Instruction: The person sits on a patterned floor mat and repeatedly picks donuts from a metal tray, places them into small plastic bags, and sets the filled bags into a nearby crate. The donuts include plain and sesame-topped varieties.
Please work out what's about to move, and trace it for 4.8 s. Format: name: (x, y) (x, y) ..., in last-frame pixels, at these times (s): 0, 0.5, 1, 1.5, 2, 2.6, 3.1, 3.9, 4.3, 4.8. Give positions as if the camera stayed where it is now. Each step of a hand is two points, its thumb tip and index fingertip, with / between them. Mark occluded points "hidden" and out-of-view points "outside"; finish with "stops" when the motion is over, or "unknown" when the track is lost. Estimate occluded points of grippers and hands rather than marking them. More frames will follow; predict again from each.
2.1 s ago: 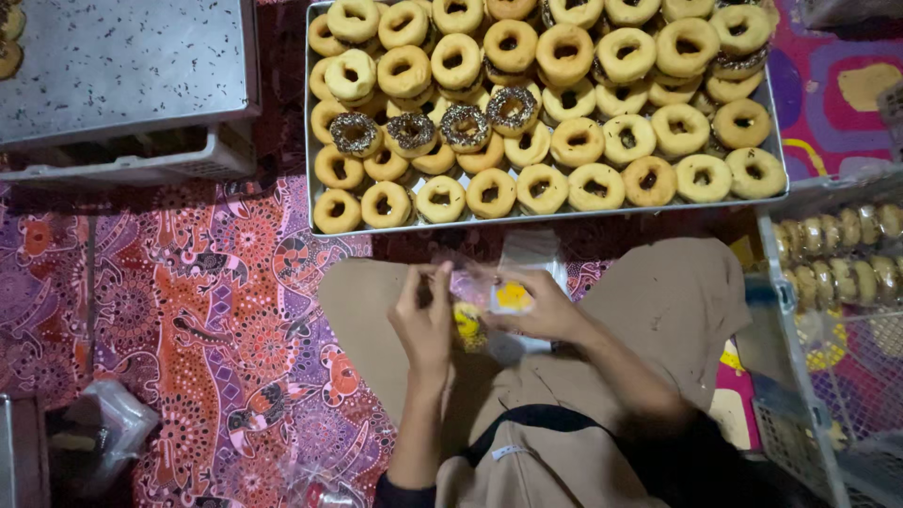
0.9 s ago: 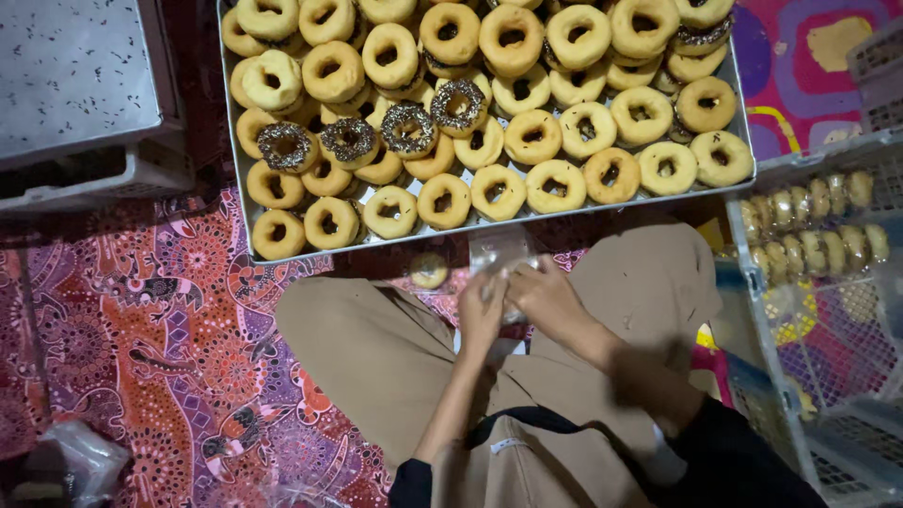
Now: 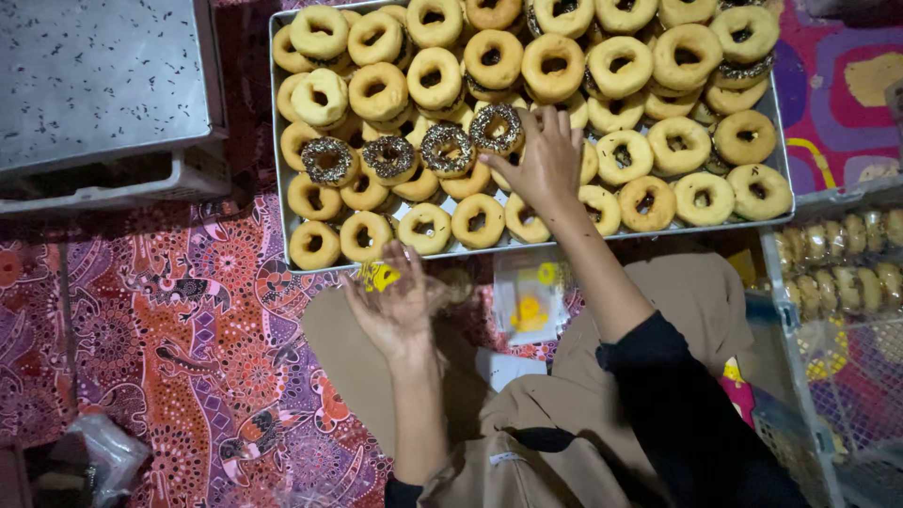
chocolate sprinkled donut: (497, 128) (486, 318) (479, 346) (467, 322) (578, 501) (426, 456) (416, 367) hidden hidden hidden
clear bag with yellow logo: (388, 278) (452, 296) (430, 320) (435, 319) (570, 470) (424, 435) (416, 369) hidden hidden hidden
clear bag with yellow logo: hidden hidden hidden hidden (537, 322) (537, 322) (537, 322) (558, 327) (561, 367) (510, 409)
left hand: (341, 282)/(365, 259) (417, 295)/(453, 244) (400, 334)/(421, 265) (448, 334)/(449, 264) (528, 414)/(518, 400) (426, 428)/(427, 408) (388, 380)/(384, 389) (494, 302)/(520, 303) (503, 316)/(531, 315) (480, 345)/(509, 342)
right hand: (486, 162)/(534, 107) (501, 343)/(523, 300) (514, 366)/(521, 326) (527, 367)/(509, 335) (591, 426)/(571, 398) (586, 419)/(561, 383) (437, 376)/(441, 379) (591, 336)/(594, 324) (581, 372)/(581, 358) (521, 403)/(516, 393)

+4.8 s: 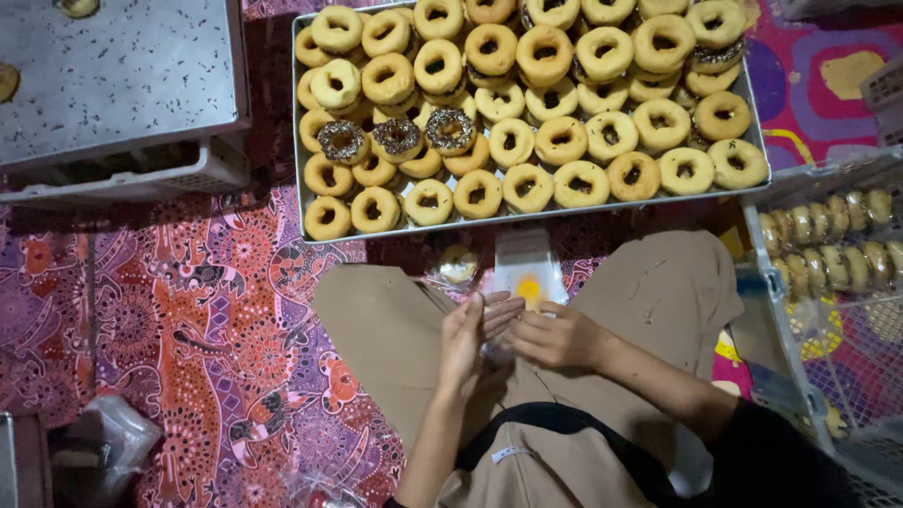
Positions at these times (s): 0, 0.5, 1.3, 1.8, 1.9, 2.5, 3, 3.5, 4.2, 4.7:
donut in clear plastic bag: (459, 265) (459, 265) (459, 265) (459, 265) (459, 265) (459, 265) (459, 265) (459, 265) (464, 272) (583, 304)
chocolate sprinkled donut: (450, 130) (450, 130) (450, 130) (443, 190) (447, 259) (477, 328) (526, 333) (419, 300) (464, 262) (582, 276)
clear bag with yellow logo: (498, 346) (496, 332) (433, 258) (343, 242) (360, 243) (472, 327) (527, 336) (419, 299) (464, 260) (591, 273)
left hand: (473, 302)/(500, 301) (482, 301)/(506, 301) (397, 245)/(411, 226) (317, 236)/(328, 220) (333, 242)/(342, 224) (450, 303)/(464, 271) (512, 374)/(506, 355) (393, 306)/(393, 308) (450, 265)/(432, 270) (563, 306)/(552, 270)
right hand: (510, 348)/(505, 337) (507, 336)/(500, 313) (454, 306)/(426, 264) (447, 221)/(495, 125) (457, 283)/(509, 173) (506, 362)/(466, 296) (551, 365)/(529, 354) (441, 310)/(445, 309) (464, 262)/(503, 248) (557, 334)/(582, 283)

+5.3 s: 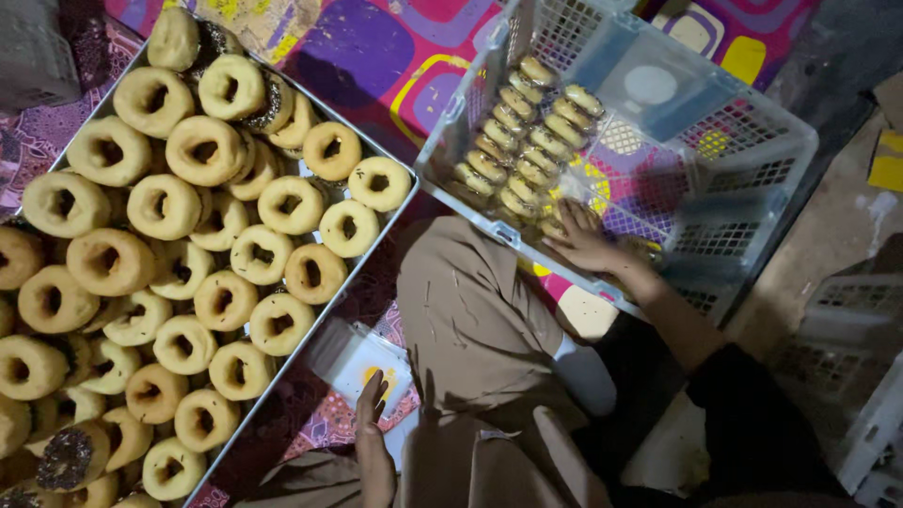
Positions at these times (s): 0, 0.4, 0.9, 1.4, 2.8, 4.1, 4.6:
donut in clear plastic bag: (505, 278) (565, 223) (551, 224) (551, 224) hidden hidden hidden
chocolate sprinkled donut: (69, 457) (69, 457) (69, 457) (69, 457) (64, 461) outside outside
clear bag with yellow logo: (370, 374) (370, 374) (370, 374) (381, 368) outside outside outside
left hand: (368, 426)/(374, 375) (358, 435)/(368, 396) (384, 400)/(348, 395) (373, 374)/(361, 378) outside outside outside
right hand: (540, 242)/(556, 195) (586, 200)/(582, 200) (395, 352)/(391, 344) (358, 372)/(353, 354) (94, 474)/(69, 417) outside (352, 468)/(331, 454)

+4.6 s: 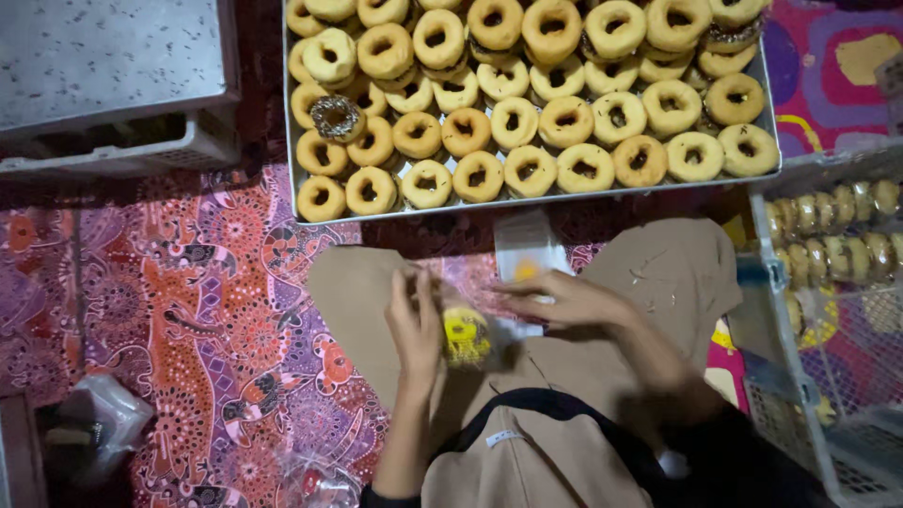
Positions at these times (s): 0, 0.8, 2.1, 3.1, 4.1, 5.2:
chocolate sprinkled donut: (464, 336) (461, 252) hidden (462, 256) stops
chocolate sprinkled donut: (336, 117) (336, 117) (411, 258) (469, 341) (463, 244) hidden
clear bag with yellow logo: (464, 333) (461, 253) hidden (462, 256) stops
clear bag with yellow logo: (528, 265) (522, 289) (394, 253) (470, 344) (463, 244) hidden
clear bag with yellow logo: hidden hidden hidden (525, 276) (526, 273) (528, 319)
left hand: (426, 270)/(431, 270) (477, 252)/(459, 254) (372, 257)/(369, 220) (445, 319)/(442, 304) (452, 253)/(432, 246) (526, 298)/(541, 303)
right hand: (518, 308)/(502, 288) (520, 281)/(521, 277) (445, 282)/(432, 241) (596, 247)/(592, 230) (553, 273)/(576, 259) (550, 342)/(535, 322)

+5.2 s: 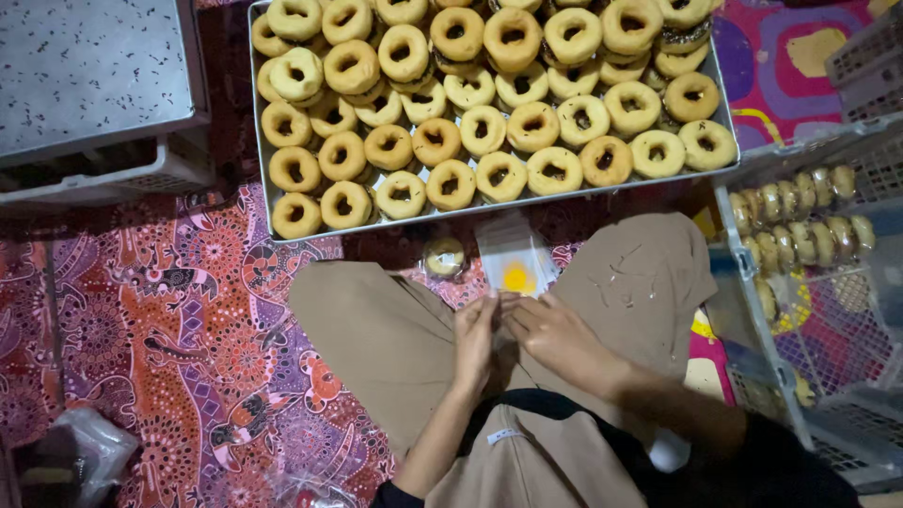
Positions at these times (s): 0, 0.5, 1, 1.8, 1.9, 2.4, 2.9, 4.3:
chocolate sprinkled donut: (444, 258) (444, 258) (444, 258) (444, 258) (444, 258) (444, 258) (444, 258) (490, 301)
golden donut with sprinkled side: (450, 185) (450, 185) (455, 179) (475, 311) (490, 363) (475, 317) (407, 297) (492, 277)
clear bag with yellow logo: (444, 258) (444, 258) (444, 258) (444, 258) (444, 258) (444, 258) (444, 258) (490, 301)
clear bag with yellow logo: (502, 317) (388, 264) (346, 245) (459, 329) (478, 381) (457, 335) (400, 297) (503, 272)
left hand: (503, 296)/(519, 301) (354, 250)/(365, 245) (312, 244)/(337, 224) (446, 303)/(442, 267) (472, 317)/(468, 301) (458, 370)/(449, 342) (378, 280)/(376, 284) (498, 303)/(469, 255)
right hand: (528, 339)/(512, 320) (442, 286)/(423, 259) (468, 200)/(465, 175) (490, 337)/(477, 329) (496, 349)/(482, 337) (504, 332)/(491, 321) (429, 285)/(426, 268) (495, 324)/(506, 255)

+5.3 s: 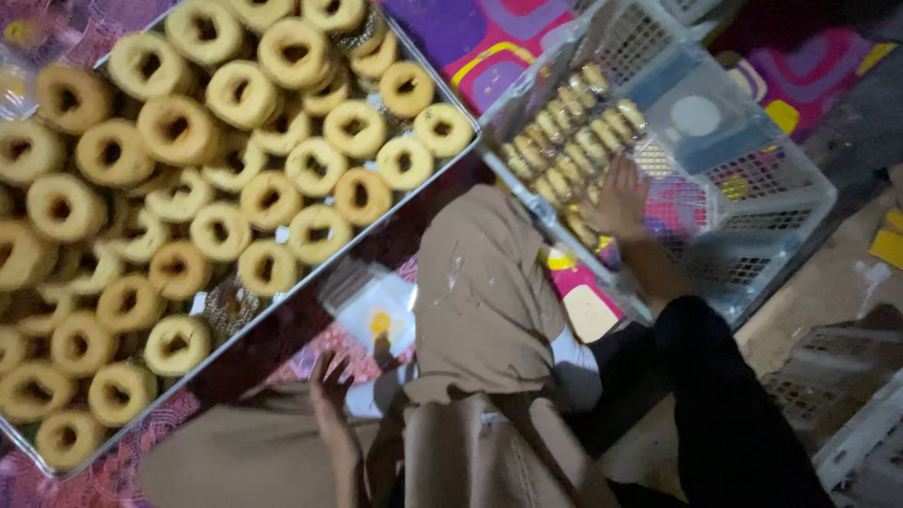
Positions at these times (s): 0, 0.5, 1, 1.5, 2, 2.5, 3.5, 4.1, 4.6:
golden donut with sprinkled side: (267, 268) (267, 268) (267, 268) (269, 266) (271, 440) (239, 456) outside (289, 421) (301, 352)
clear bag with yellow logo: (377, 317) (387, 318) (347, 330) (227, 433) (227, 429) (249, 450) outside (289, 421) (301, 352)
clear bag with yellow logo: hidden hidden hidden (202, 489) (202, 489) (202, 489) (202, 489) (343, 339) (320, 368)
left hand: (322, 391)/(322, 352) (364, 392)/(342, 375) (374, 342)/(365, 320) (187, 452)/(202, 430) (199, 443)/(199, 407) (229, 469)/(191, 466) (213, 487)/(227, 479) (278, 434)/(280, 439) (362, 322)/(376, 313)
right hand: (578, 184)/(622, 149) (384, 320)/(370, 295) (390, 338)/(383, 333) (264, 289)/(279, 240) (305, 453)/(292, 408) (285, 464)/(274, 459) (364, 412)/(331, 390) (357, 343)/(366, 332) (389, 335)/(381, 334)

